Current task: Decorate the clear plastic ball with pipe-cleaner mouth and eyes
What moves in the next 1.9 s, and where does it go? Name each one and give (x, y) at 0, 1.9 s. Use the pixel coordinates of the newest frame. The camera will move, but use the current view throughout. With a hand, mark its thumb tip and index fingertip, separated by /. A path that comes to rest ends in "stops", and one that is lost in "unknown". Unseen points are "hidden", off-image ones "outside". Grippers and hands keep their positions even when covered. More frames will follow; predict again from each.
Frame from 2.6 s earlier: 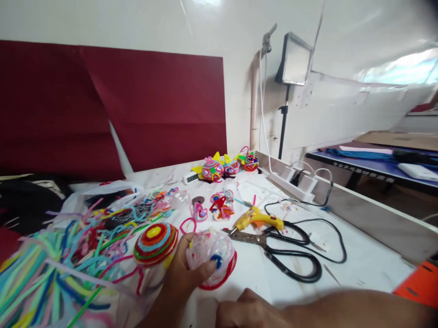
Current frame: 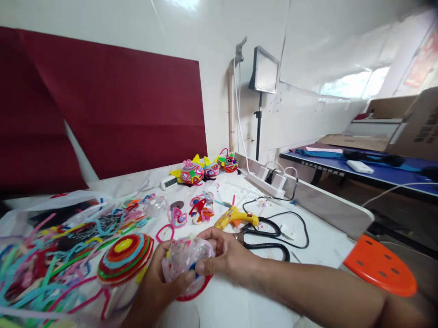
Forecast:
clear plastic ball with blue eye and red pipe-cleaner mouth: (188, 265) (190, 283)
left hand: (194, 269)/(179, 247) outside
right hand: (197, 283)/(199, 244) (199, 301)/(198, 258)

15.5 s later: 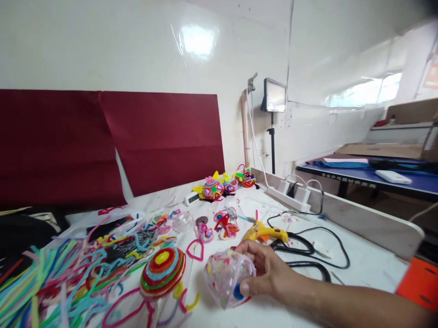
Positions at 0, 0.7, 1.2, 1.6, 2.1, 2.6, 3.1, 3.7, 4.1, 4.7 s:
clear plastic ball with blue eye and red pipe-cleaner mouth: (230, 279) (228, 275) (228, 272) (235, 260) (238, 244) (235, 250) (230, 261) (230, 277) (228, 281) (214, 277)
right hand: (243, 299)/(237, 261) (238, 294)/(235, 261) (239, 291)/(236, 257) (246, 278)/(241, 246) (252, 251)/(245, 229) (247, 262)/(242, 237) (245, 266)/(239, 245) (243, 280)/(237, 260) (241, 291)/(234, 266) (280, 235)/(274, 232)

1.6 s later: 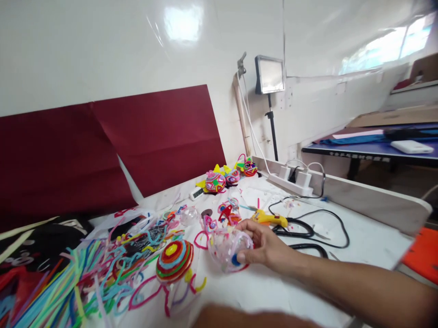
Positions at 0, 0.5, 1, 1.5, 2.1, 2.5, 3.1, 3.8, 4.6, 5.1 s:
clear plastic ball with blue eye and red pipe-cleaner mouth: (230, 250) (232, 235) (231, 241) (227, 250) (228, 264) (226, 267) (215, 264) (215, 265) stops
yellow hot glue gun: (266, 219) (266, 219) (266, 219) (266, 219) (266, 219) (266, 219) (262, 218) (262, 219) (262, 180) (262, 175)
right hand: (238, 266)/(236, 236) (243, 242)/(239, 221) (240, 251)/(238, 228) (237, 255)/(235, 235) (235, 268)/(234, 249) (234, 277)/(231, 254) (277, 222)/(272, 219) (271, 223)/(279, 225) (276, 185)/(277, 199) (266, 212)/(260, 199)

